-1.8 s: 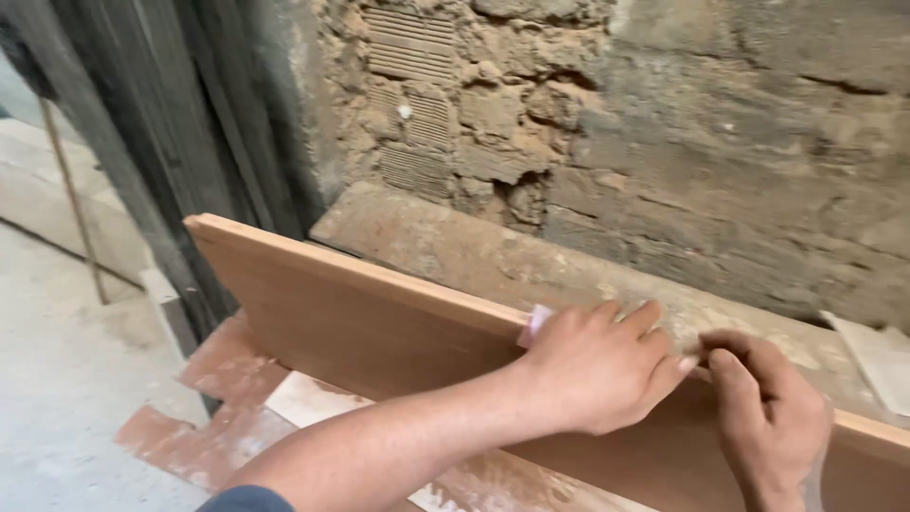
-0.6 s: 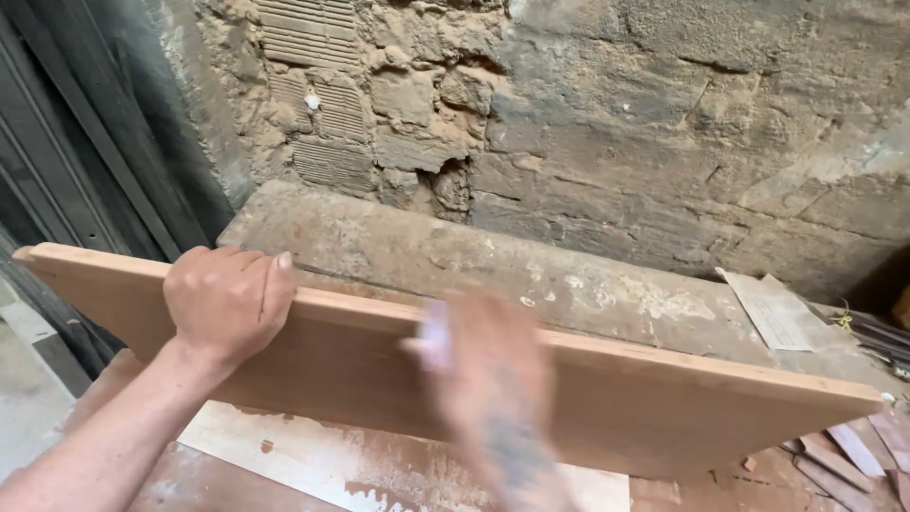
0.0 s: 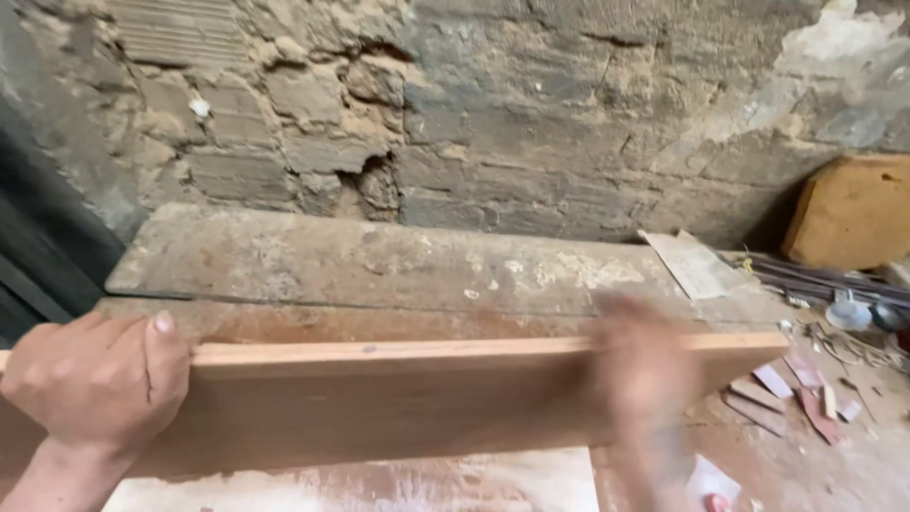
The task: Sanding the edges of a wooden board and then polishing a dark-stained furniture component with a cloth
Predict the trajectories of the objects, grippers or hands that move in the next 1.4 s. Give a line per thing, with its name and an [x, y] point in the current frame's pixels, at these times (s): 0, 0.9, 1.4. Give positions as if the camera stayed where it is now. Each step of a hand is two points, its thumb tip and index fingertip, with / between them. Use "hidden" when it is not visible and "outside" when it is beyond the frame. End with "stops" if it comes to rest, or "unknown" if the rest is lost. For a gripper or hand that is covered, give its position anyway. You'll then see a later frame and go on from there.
light brown wooden board: [370, 402] [417, 398] [378, 400]
pink sandpaper piece with blue mark: [344, 358] [296, 337] hidden
right hand: [611, 327]/[601, 306] [217, 382]/[247, 312] [596, 324]/[577, 321]

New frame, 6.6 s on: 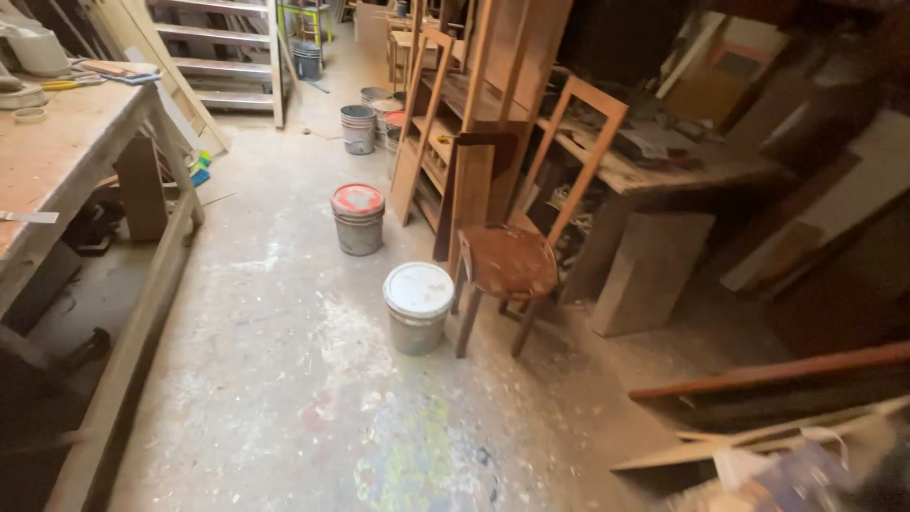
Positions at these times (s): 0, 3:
dark-stained wooden panel with curved cutout: [462, 192] [483, 137]

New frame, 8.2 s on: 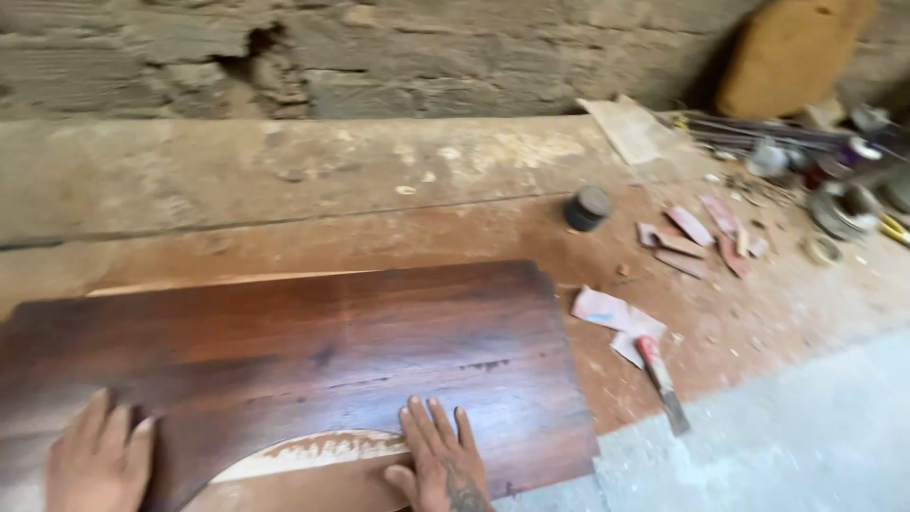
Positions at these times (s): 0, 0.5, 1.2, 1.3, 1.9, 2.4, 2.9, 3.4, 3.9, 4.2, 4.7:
red-handled putty knife: [661, 381] [662, 359] [723, 347] [722, 335] [706, 314] stops
pale sandpaper piece with reddish-brown face: [636, 338] [636, 338] [636, 338] [636, 338] [696, 375] [611, 493] [503, 471] [499, 470] [494, 461] [490, 455] [593, 440]
right hand: [396, 464]/[414, 406] [663, 356]/[672, 358] [677, 302]/[684, 292] [670, 303]/[673, 289] [703, 381]/[708, 377] [614, 491]/[625, 485] [487, 484]/[483, 476] [484, 485]/[480, 468] [532, 446]/[529, 459] [482, 476]/[476, 453] [573, 449]/[558, 456]

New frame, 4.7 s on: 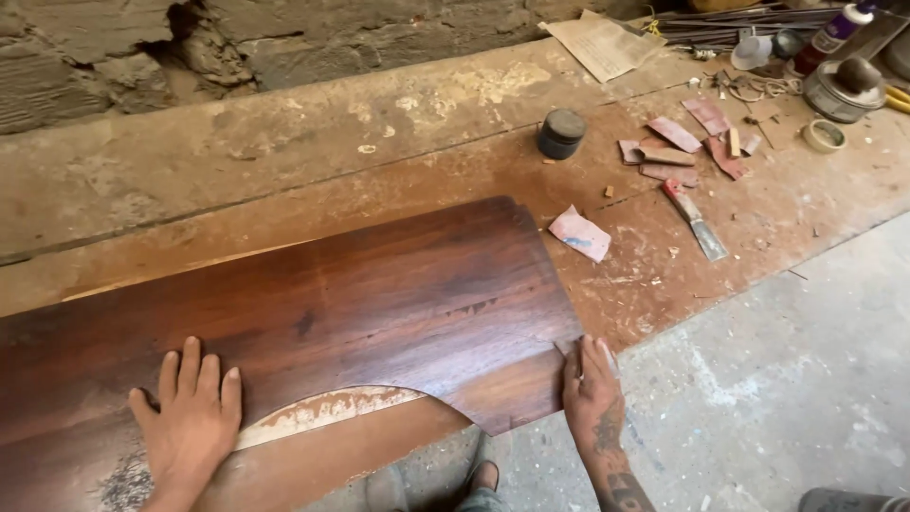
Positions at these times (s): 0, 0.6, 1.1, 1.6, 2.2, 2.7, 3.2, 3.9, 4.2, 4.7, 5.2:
pale sandpaper piece with reddish-brown face: [586, 356] [475, 392] [539, 374] [604, 356] [485, 407] [574, 392] [591, 389] [611, 393] [591, 383] [584, 365] [568, 389]
right hand: [570, 369]/[555, 379] [466, 428]/[456, 398] [513, 414]/[514, 371] [594, 353]/[593, 375] [483, 426]/[474, 421] [564, 412]/[554, 389] [560, 410]/[556, 401] [577, 401]/[563, 391] [569, 407]/[570, 385] [573, 385]/[557, 395] [572, 383]/[553, 405]

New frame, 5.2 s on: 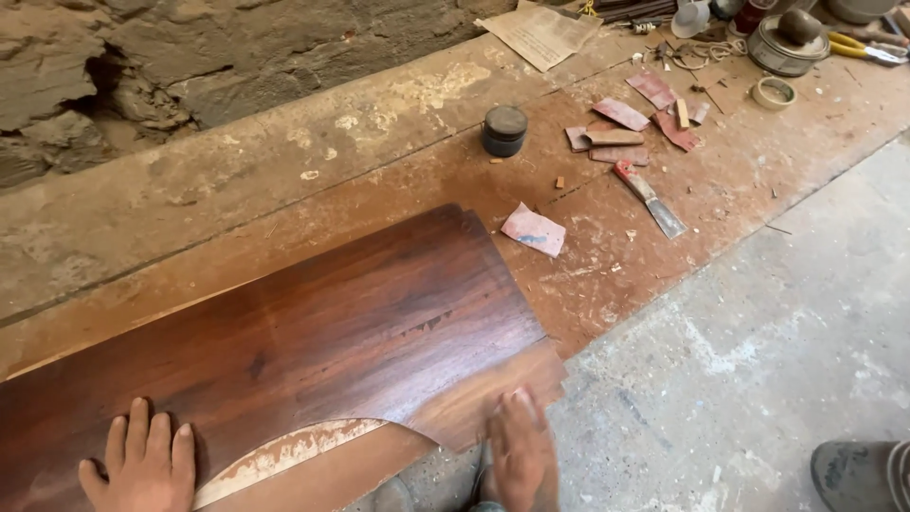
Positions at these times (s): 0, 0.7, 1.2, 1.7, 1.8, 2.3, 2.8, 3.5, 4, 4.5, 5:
pale sandpaper piece with reddish-brown face: [512, 401] [509, 396] [558, 364] [494, 406] [550, 385] [521, 409] [461, 430] [536, 396] [445, 429] [377, 423] [370, 410]
right hand: [518, 393]/[503, 418] [501, 408]/[501, 402] [546, 375]/[540, 371] [485, 427]/[484, 410] [521, 401]/[509, 388] [512, 410]/[513, 424] [460, 463]/[455, 433] [504, 421]/[500, 402] [421, 453]/[423, 428] [366, 446]/[360, 421] [358, 440]/[355, 413]

